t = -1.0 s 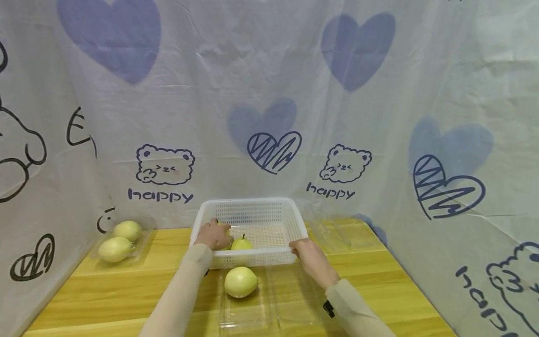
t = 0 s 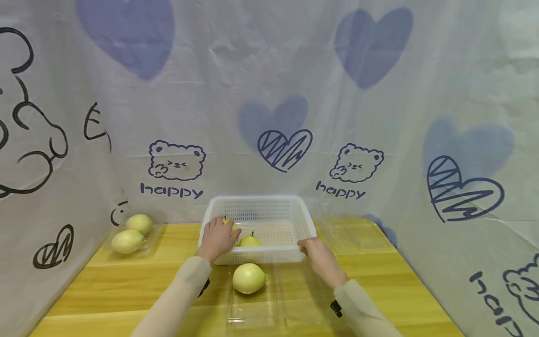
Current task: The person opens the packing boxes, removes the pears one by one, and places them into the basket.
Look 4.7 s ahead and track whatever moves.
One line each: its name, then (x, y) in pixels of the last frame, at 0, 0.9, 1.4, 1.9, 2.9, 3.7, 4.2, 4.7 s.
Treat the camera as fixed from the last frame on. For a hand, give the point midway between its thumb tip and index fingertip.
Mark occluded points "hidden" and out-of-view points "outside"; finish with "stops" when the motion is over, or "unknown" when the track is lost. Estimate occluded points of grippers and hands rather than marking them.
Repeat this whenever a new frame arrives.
yellow pear: (248, 278) (248, 278) (248, 278) (248, 278) (249, 284) (255, 275) (262, 248) (275, 229)
left hand: (237, 223) (219, 236) (210, 234) stops
right hand: (296, 244) (291, 245) (270, 260) (260, 266) (244, 280) (251, 271) (257, 245) (267, 226)

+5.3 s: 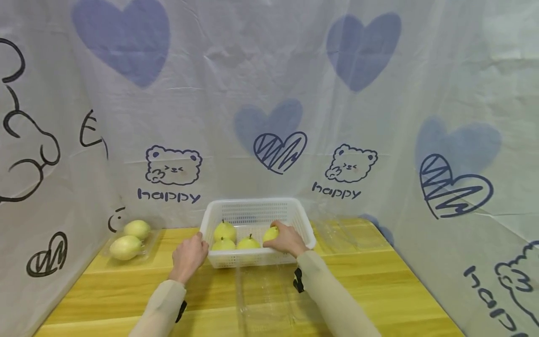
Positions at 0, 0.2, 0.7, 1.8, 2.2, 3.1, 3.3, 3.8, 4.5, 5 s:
right hand: (265, 232) (264, 233) (264, 235) (262, 237) (265, 234) (269, 239) (269, 245) (277, 267) (279, 273) (274, 278)

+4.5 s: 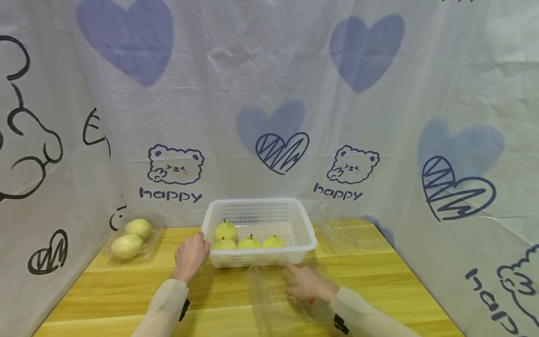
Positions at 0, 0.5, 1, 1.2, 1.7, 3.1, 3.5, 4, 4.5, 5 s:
open clear plastic clamshell box: (295, 296) (297, 296) (300, 298) (309, 298) (326, 296) (370, 278) (374, 277) (376, 275) (378, 273) (379, 277)
right hand: (279, 274) (275, 278) (283, 282) (291, 280) (306, 277) (349, 266) (352, 264) (354, 262) (353, 251) (339, 237)

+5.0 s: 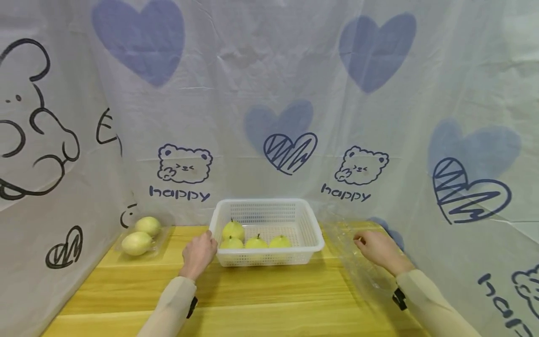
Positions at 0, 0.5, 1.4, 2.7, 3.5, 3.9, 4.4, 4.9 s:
clear plastic box with two pears: (142, 237) (142, 237) (142, 237) (142, 237) (147, 242) (149, 246) (152, 251) (153, 258)
left hand: (213, 236) (213, 235) (215, 233) (161, 243) (164, 242) (167, 241) (162, 239) (159, 246)
right hand: (346, 238) (309, 244) (301, 248) stops

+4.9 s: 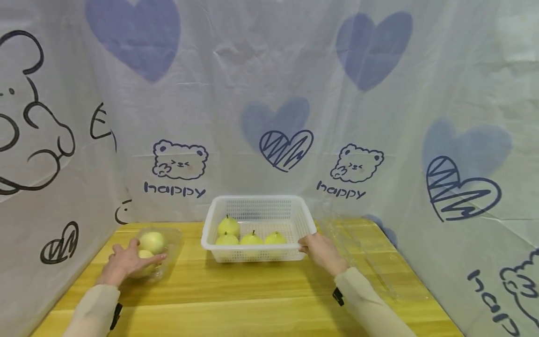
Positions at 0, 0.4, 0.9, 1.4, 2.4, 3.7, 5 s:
clear plastic box with two pears: (147, 254) (152, 259) (160, 270) (177, 284) (206, 289) (244, 287) (248, 287)
left hand: (154, 242) (154, 247) (159, 258) (174, 258) (202, 263) (237, 262) (228, 298)
right hand: (295, 245) (295, 245) (293, 244) (292, 242) (292, 242) (254, 282) (241, 293)

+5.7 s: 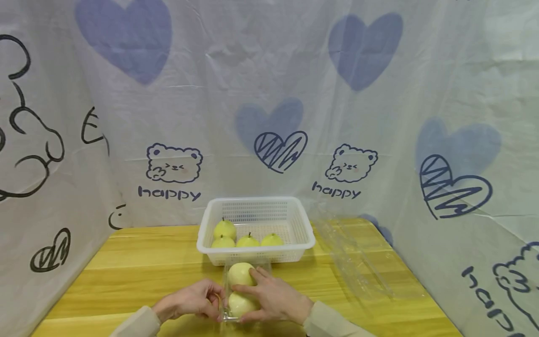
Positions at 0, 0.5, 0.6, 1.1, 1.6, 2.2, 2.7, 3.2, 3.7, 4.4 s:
left hand: (223, 306) (224, 304) (226, 301) (226, 272) (227, 260) (229, 260) (229, 260) (230, 260) (226, 264) (226, 266)

